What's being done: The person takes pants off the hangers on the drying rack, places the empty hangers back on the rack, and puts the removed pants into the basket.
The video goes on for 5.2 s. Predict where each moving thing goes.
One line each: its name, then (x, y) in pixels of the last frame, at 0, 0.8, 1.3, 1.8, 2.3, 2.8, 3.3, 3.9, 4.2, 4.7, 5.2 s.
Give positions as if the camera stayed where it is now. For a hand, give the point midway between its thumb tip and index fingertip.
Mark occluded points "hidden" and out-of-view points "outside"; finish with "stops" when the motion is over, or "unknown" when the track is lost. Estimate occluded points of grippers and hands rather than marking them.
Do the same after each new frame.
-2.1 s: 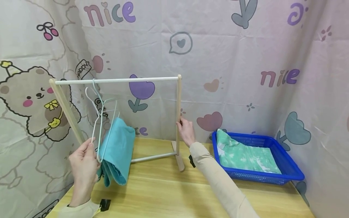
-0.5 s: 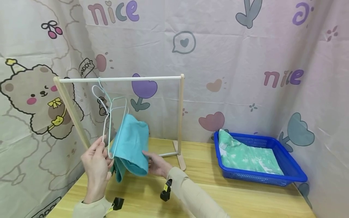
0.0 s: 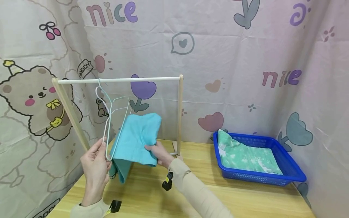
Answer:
turquoise pants: (135, 140) (135, 138) (135, 129) (137, 123) (139, 121) (145, 133) (147, 131) (164, 126) (177, 126) (193, 119) (203, 117)
white wire hanger: (111, 119) (115, 124) (114, 131) (113, 134) (109, 135) (107, 136) (108, 136) (108, 134) stops
left hand: (98, 140) (102, 144) (105, 149) (105, 155) (98, 154) (97, 153) stops
right hand: (140, 144) (136, 123) (136, 118) (140, 111) (142, 110) (145, 112) (146, 113) (167, 107) (180, 106) (198, 99) (209, 98)

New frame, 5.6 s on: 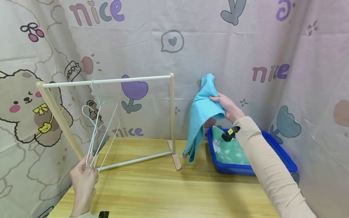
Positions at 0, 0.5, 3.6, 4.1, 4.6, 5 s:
turquoise pants: (204, 113) (218, 112) hidden hidden (243, 148) (243, 148)
white wire hanger: (100, 134) (98, 135) (99, 138) (97, 137) (95, 134) (90, 132)
left hand: (87, 155) (82, 156) (83, 160) (83, 160) (82, 158) (78, 158)
right hand: (208, 94) (226, 92) unknown

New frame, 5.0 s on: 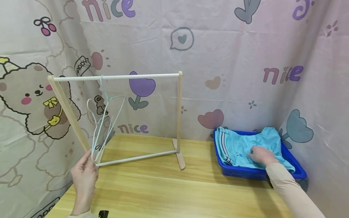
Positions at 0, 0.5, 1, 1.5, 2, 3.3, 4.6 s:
white wire hanger: (99, 127) (95, 124) (94, 121) (92, 119) (90, 118) (90, 115) (84, 115)
left hand: (87, 152) (82, 151) (79, 149) (76, 148) (75, 147) (76, 144) (74, 131)
right hand: (250, 155) (239, 155) (224, 147) (204, 142) (184, 140) (174, 119) (174, 118)

